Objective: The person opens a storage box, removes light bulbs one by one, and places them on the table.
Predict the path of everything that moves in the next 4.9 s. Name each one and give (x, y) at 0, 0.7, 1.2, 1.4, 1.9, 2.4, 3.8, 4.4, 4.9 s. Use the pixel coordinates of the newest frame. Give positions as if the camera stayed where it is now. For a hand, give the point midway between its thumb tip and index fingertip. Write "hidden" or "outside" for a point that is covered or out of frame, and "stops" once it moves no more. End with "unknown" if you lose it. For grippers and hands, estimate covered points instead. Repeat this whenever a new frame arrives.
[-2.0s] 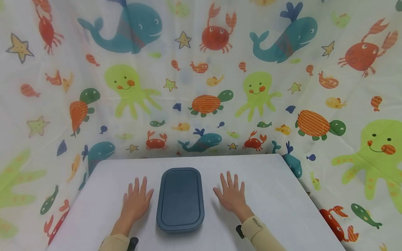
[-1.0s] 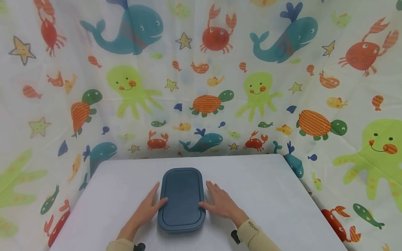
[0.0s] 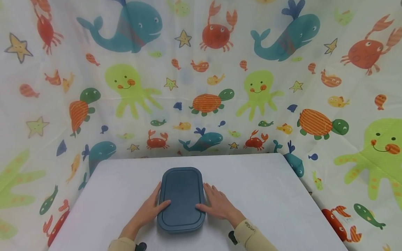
dark blue box lid: (182, 198) (181, 198) (182, 198) (182, 198) (181, 197) (180, 195) (149, 202) (143, 206) (134, 211)

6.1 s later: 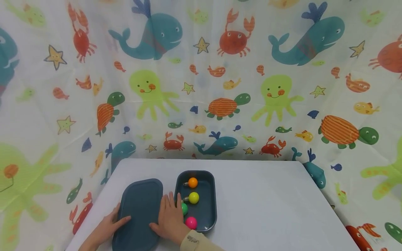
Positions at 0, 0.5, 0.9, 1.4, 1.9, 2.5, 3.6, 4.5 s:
left hand: (120, 211) (121, 212) (123, 208) (135, 200) (150, 194) (175, 193) (177, 193) (177, 194)
right hand: (151, 212) (152, 217) (152, 215) (157, 208) (169, 197) (186, 187) (189, 181) (187, 181)

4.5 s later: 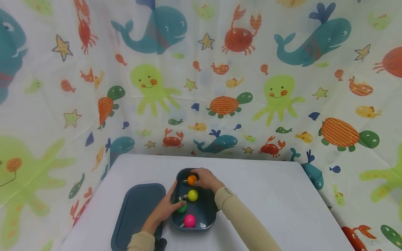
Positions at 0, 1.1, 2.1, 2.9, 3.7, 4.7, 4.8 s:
orange light bulb: (192, 180) (192, 180) (190, 181) (191, 181) (204, 163) (226, 180) (226, 180)
right hand: (188, 179) (186, 180) (185, 183) (186, 181) (201, 164) (225, 182) (224, 182)

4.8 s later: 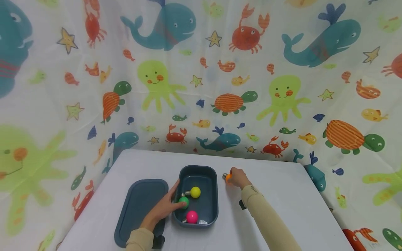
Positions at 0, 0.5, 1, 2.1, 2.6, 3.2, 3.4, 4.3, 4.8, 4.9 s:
right hand: (226, 179) (226, 179) (225, 177) (213, 169) (199, 175) (192, 183) (190, 187) (188, 194) stops

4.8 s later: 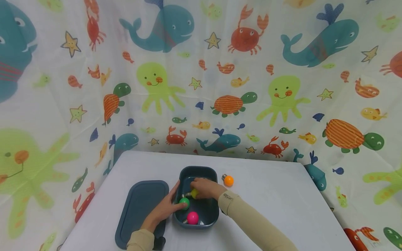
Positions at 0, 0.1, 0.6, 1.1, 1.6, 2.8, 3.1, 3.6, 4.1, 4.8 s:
yellow light bulb: (195, 193) (195, 193) (199, 189) (205, 178) (223, 170) (230, 189) stops
right hand: (189, 195) (190, 195) (194, 190) (200, 180) (218, 173) (226, 191) (225, 192) (226, 193) (225, 192) (221, 179)

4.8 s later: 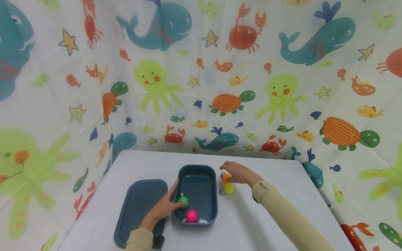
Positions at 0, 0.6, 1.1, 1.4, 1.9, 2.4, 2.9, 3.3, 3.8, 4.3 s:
green light bulb: (183, 202) (183, 202) (183, 202) (183, 202) (183, 202) (183, 202) (183, 201) (185, 202) (187, 202) (190, 198)
right hand: (219, 177) (208, 178) (197, 184) (192, 188) (185, 196) (180, 203) (179, 204) (179, 206) (181, 206) (185, 200)

